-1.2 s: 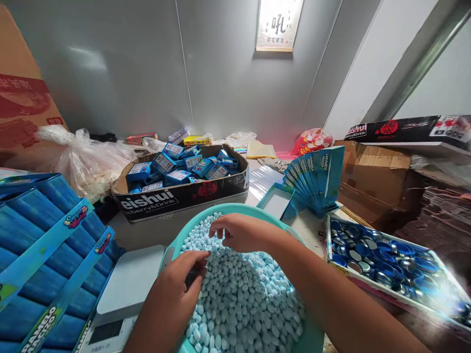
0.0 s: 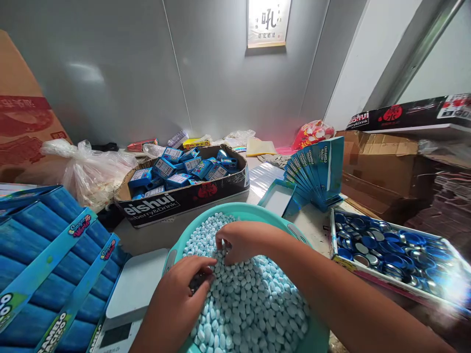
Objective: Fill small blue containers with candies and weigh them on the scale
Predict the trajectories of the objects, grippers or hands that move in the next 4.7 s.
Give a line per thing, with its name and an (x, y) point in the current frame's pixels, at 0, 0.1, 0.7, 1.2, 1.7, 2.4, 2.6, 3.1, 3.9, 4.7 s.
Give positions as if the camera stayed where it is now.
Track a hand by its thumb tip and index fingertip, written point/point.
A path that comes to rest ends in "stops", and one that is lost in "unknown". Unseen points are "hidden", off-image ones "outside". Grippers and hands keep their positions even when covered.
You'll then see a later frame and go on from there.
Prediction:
right hand: (229, 264)/(220, 252) (229, 266)/(220, 252) (228, 263)/(224, 255) (226, 261)/(221, 253) (226, 260)/(223, 253) (226, 254)/(223, 253) (223, 259)/(219, 252) (226, 267)/(220, 254) (230, 256)/(222, 257) (226, 248)/(222, 254)

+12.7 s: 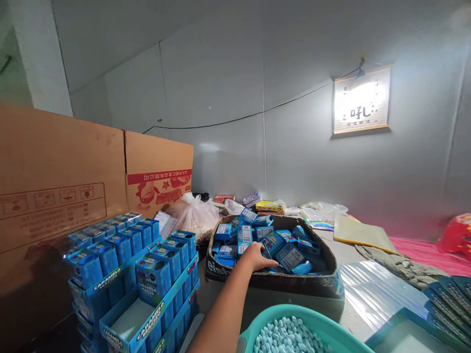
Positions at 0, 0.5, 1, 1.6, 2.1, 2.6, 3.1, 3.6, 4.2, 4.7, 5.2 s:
small blue candy container: (263, 255) (264, 255) (261, 251) (271, 314) (275, 323) (295, 314) (317, 303) (330, 330) (327, 337) (329, 352) outside
handful of pale blue candies: hidden hidden hidden hidden hidden outside outside outside outside (371, 348) (369, 331)
left hand: (273, 258)/(266, 251) (275, 261)/(266, 251) (272, 251)/(263, 245) (253, 283)/(257, 279) outside/(274, 284) unknown

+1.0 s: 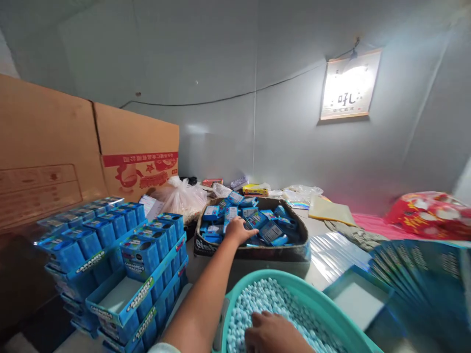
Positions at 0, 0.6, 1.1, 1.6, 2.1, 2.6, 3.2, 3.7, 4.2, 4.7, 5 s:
small blue candy container: (246, 229) (251, 281) (255, 287) (272, 278) (290, 269) (298, 288) (295, 293) (296, 304) (300, 311) stops
handful of pale blue candies: hidden hidden hidden (274, 330) outside (317, 333) outside (328, 298) (328, 286) (321, 290) (325, 292)
left hand: (256, 229)/(248, 225) (237, 257)/(240, 254) (270, 316)/(255, 256) unknown
right hand: outside (288, 307)/(284, 296) outside/(278, 323) outside/(268, 311) outside/(274, 338) (297, 335)/(300, 328) (308, 314)/(312, 322) (322, 267)/(323, 275) (329, 261)/(330, 272) (325, 268)/(322, 277) (330, 267)/(330, 287)

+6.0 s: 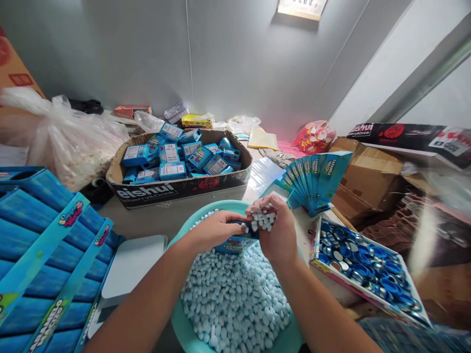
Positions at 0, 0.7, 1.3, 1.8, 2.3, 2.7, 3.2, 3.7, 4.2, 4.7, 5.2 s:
handful of pale blue candies: (262, 221) (262, 219) (258, 220) (262, 218) (267, 216) (266, 213) (267, 209) (265, 210) (263, 212) (256, 214) hidden
left hand: (247, 230)/(254, 222) (247, 228)/(252, 225) (248, 227)/(253, 226) (246, 225)/(249, 224) (248, 229)/(253, 224) (247, 225)/(248, 221) (248, 224)/(248, 224) (247, 223)/(249, 223) (244, 224)/(248, 224) stops
right hand: (272, 195)/(263, 209) (266, 198)/(259, 200) (264, 199)/(253, 202) (266, 201)/(258, 211) (278, 198)/(270, 208) (280, 194)/(275, 205) (281, 193)/(280, 202) (280, 192)/(277, 202) (275, 193)/(272, 203) (257, 197)/(252, 208) (240, 208)/(239, 218)

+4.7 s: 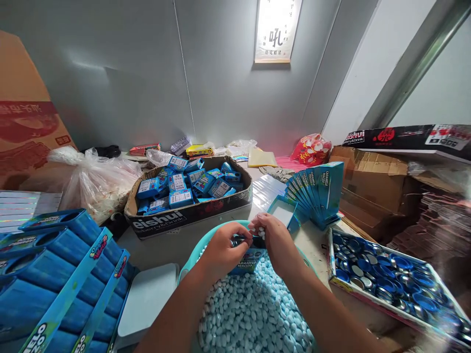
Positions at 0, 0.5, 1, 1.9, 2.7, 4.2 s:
small blue candy container: (247, 255) (243, 257) (248, 254) (253, 250) (257, 250) (247, 254)
left hand: (247, 242)/(252, 242) (248, 242)/(250, 241) (248, 243)/(250, 241) (258, 253)/(269, 242) (261, 249)/(267, 243) (259, 263)/(253, 246)
right hand: (257, 215)/(254, 226) (243, 228)/(244, 237) (242, 259)/(247, 224) (268, 278)/(271, 280) (373, 333)/(360, 331) (243, 299)/(246, 304)

